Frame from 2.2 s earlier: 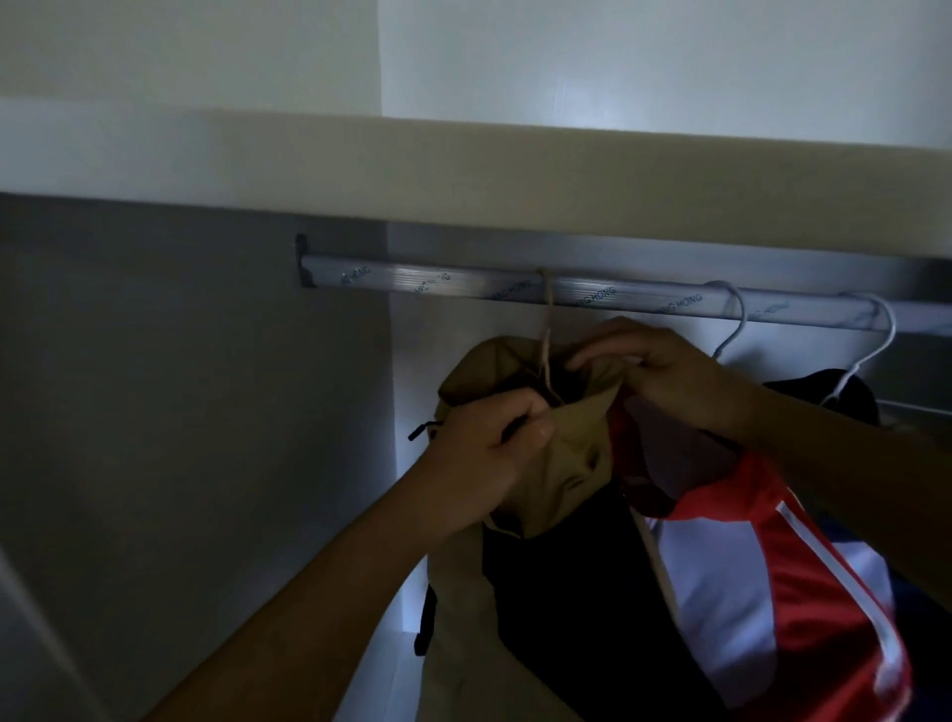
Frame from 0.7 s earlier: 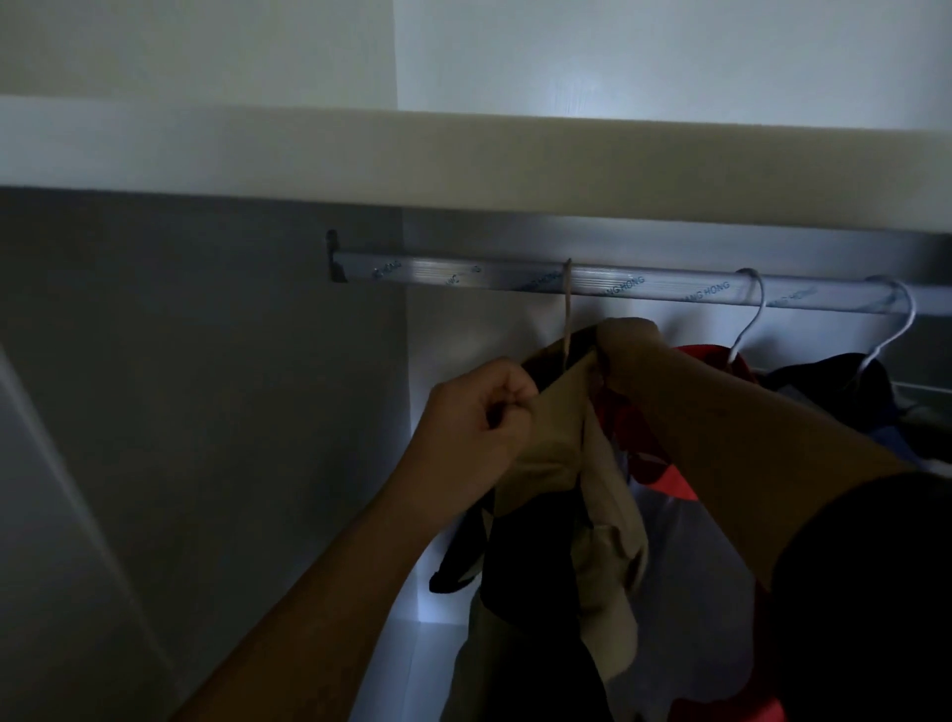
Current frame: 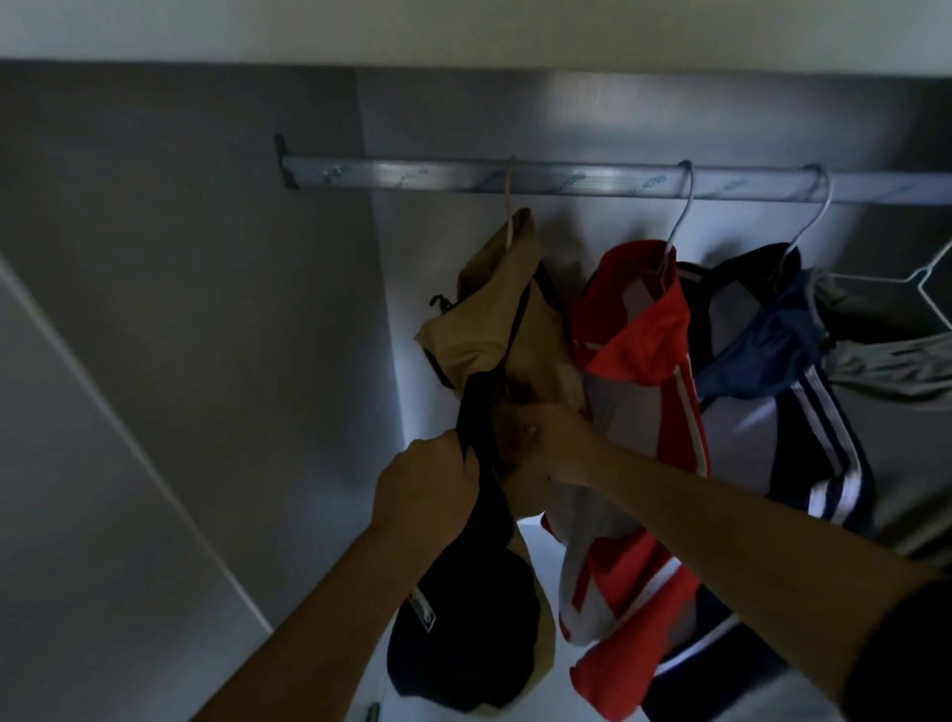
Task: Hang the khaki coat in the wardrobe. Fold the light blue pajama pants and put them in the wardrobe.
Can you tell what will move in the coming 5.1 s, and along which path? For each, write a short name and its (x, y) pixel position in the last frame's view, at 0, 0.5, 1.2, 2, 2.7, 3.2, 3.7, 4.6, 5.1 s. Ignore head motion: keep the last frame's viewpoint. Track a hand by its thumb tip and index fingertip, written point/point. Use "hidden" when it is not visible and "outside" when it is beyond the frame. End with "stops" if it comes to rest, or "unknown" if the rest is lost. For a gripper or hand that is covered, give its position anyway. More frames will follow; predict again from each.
khaki and black coat: (488, 454) (517, 504) (572, 570) outside hidden hidden hidden hidden hidden
left hand: (464, 436)/(455, 464) (471, 480)/(453, 484) (455, 489)/(445, 493) unknown
right hand: (513, 439)/(506, 432) (593, 493)/(575, 498) (725, 487)/(698, 442) unknown

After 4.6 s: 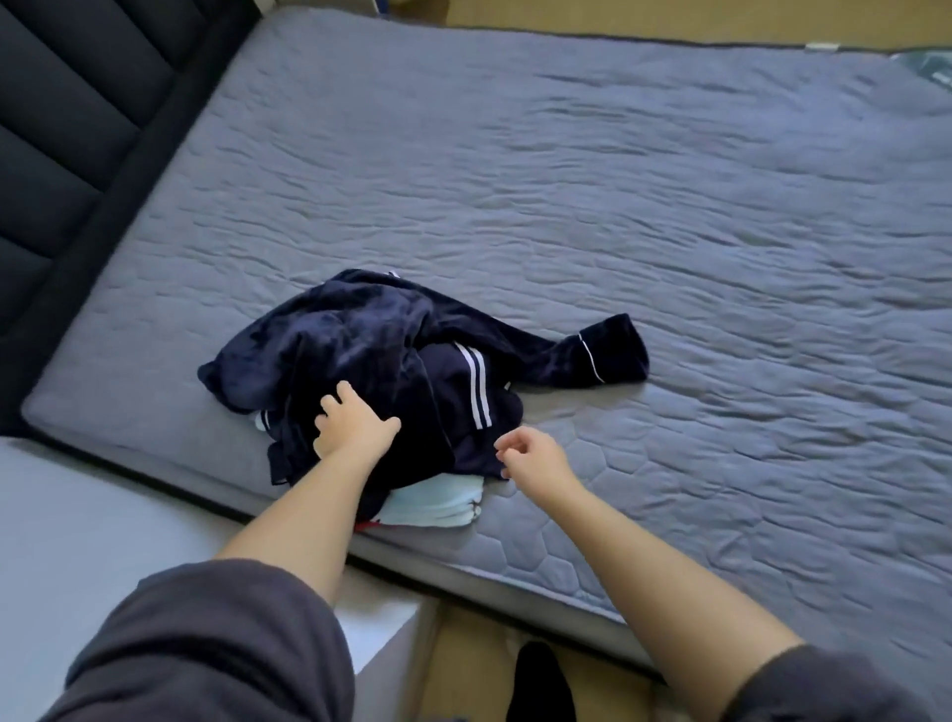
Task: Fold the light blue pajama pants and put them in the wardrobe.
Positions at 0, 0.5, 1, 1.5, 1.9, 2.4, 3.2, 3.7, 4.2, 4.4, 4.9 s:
navy velvet pajama top: (357, 350) (360, 363) (446, 427) (751, 524) (742, 551) (541, 258) (491, 267) stops
navy jacket with white stripes: (469, 409) (469, 409) (469, 409) (469, 409) (469, 409) (373, 392) (396, 373) (432, 388) (528, 373) (580, 320) (513, 417)
left hand: (394, 420)/(340, 387) (349, 416)/(362, 406) (501, 477)/(516, 494) (944, 688)/(937, 607) (863, 595)/(856, 549) (394, 410)/(379, 384) (408, 325)/(408, 326) (378, 336)/(386, 349) (639, 263)/(635, 288) (730, 191)/(744, 201) (475, 439)/(477, 410)
right hand: (510, 456)/(492, 451) (413, 448)/(414, 427) (522, 404)/(500, 427) outside (870, 583)/(843, 540) (545, 213)/(556, 174) (461, 319)/(448, 309) (516, 360)/(496, 340) (677, 281)/(654, 284) (755, 221)/(728, 215) (638, 420)/(627, 392)

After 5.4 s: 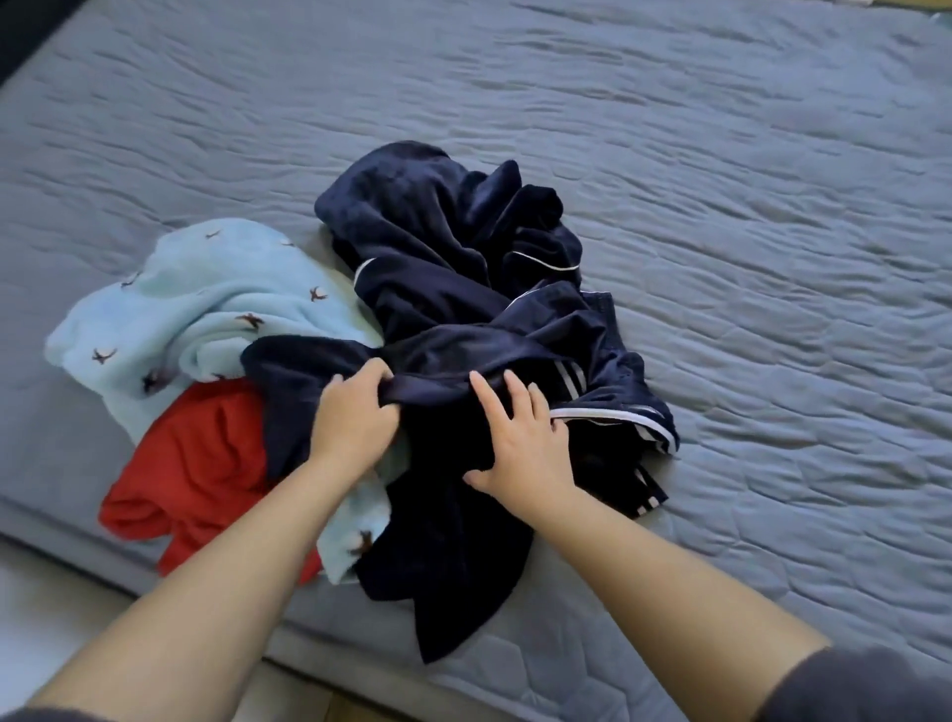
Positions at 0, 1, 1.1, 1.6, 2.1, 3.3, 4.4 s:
navy jacket with white stripes: (469, 432) (533, 394) (566, 381) (659, 395) (660, 376) stops
light blue pajama top: (238, 313) (253, 312) (268, 310) (305, 349) (338, 423) (413, 370) (420, 537)
red garment: (193, 476) (193, 476) (193, 476) (193, 476) (193, 476) (296, 491) hidden
left hand: (384, 407)/(388, 392) (264, 357)/(262, 346) (257, 358)/(262, 344) (276, 422)/(299, 415) (231, 381)/(250, 355) (185, 383)/(179, 397) unknown
right hand: (468, 472)/(478, 373) (574, 372)/(568, 355) (632, 329)/(626, 311) (694, 407)/(690, 370) (341, 383)/(342, 393) (385, 404)/(382, 370) unknown

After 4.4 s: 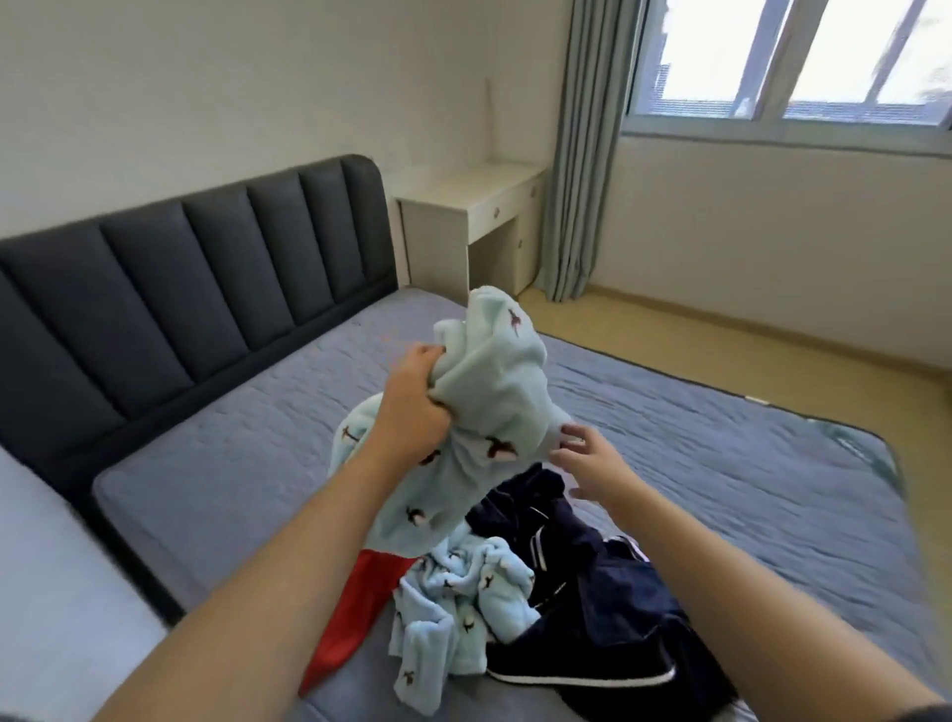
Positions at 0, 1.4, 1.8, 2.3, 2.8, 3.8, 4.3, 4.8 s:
light blue pajama pants: (461, 424) outside outside outside outside hidden outside hidden
left hand: (441, 408)/(456, 372) outside outside outside (696, 586)/(843, 622) outside outside outside
right hand: (548, 452)/(558, 427) outside outside outside outside unknown

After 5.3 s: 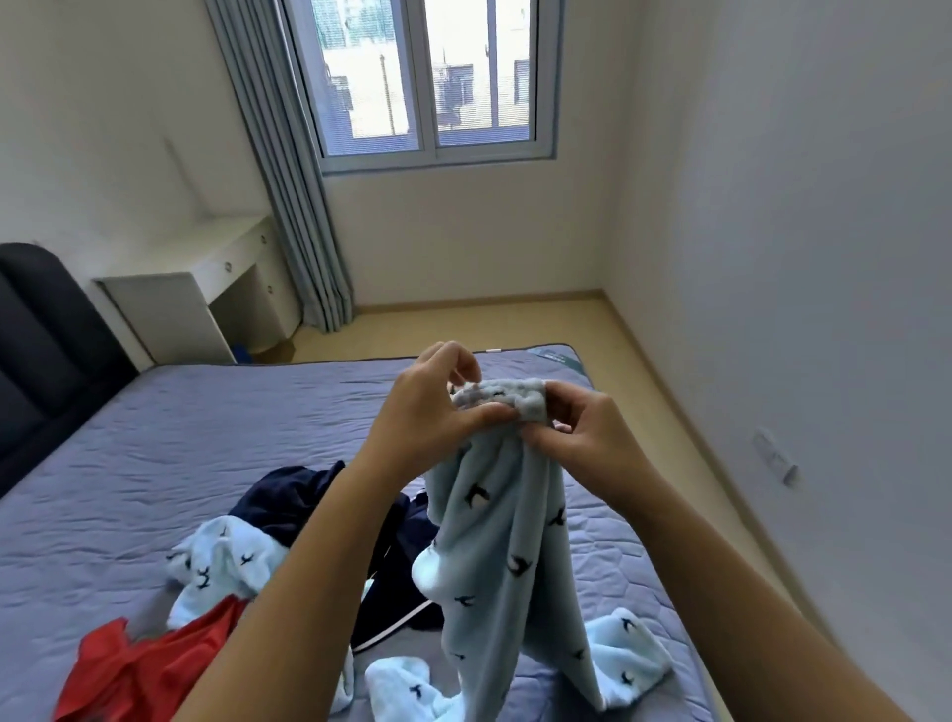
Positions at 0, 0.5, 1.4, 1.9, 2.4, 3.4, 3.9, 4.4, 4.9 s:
light blue pajama pants: (503, 551) (534, 507) (496, 474) (469, 474) (488, 431) (441, 108) (516, 200) (488, 159) (527, 137)
left hand: (512, 408)/(478, 386) (451, 435)/(452, 416) (393, 412)/(400, 402) (388, 428)/(396, 446) (389, 374)/(388, 349) outside outside outside outside
right hand: (516, 424)/(507, 389) (570, 378)/(564, 350) (590, 411)/(555, 415) (565, 388)/(558, 389) (593, 335)/(585, 342) outside outside outside outside

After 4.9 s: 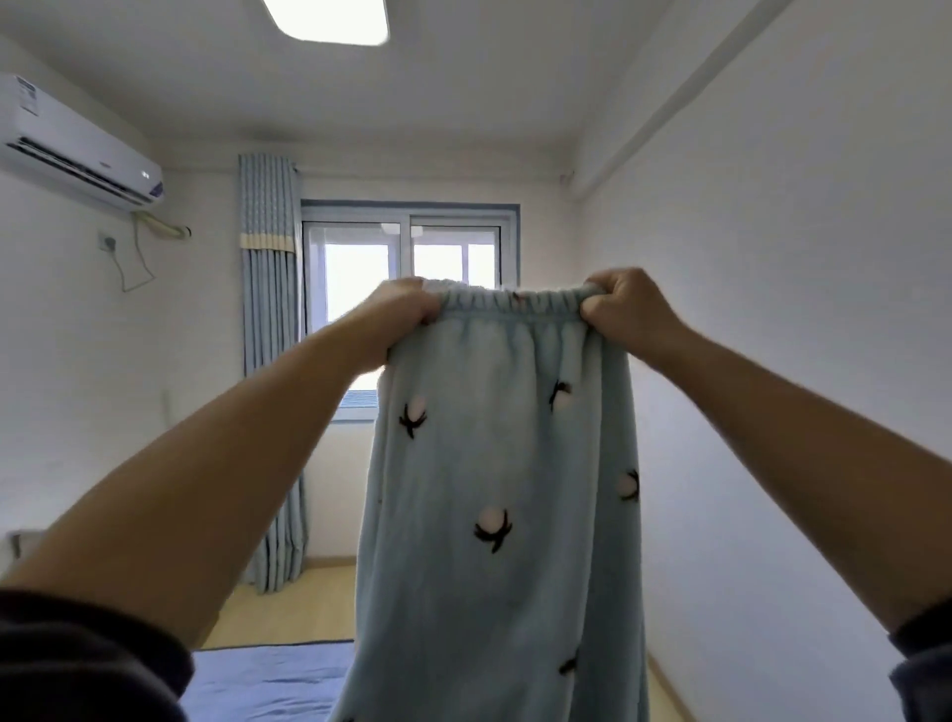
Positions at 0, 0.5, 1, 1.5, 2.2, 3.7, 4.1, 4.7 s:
light blue pajama pants: (503, 514) (568, 497) (610, 513) (623, 562) (624, 511) outside outside outside
left hand: (440, 317)/(446, 306) (482, 338)/(498, 319) (539, 370)/(539, 351) (569, 340)/(569, 331) (548, 350)/(552, 334) outside outside outside
right hand: (585, 306)/(590, 318) (617, 333)/(599, 326) (668, 369)/(652, 362) (687, 355)/(673, 349) (669, 350)/(651, 347) outside outside outside

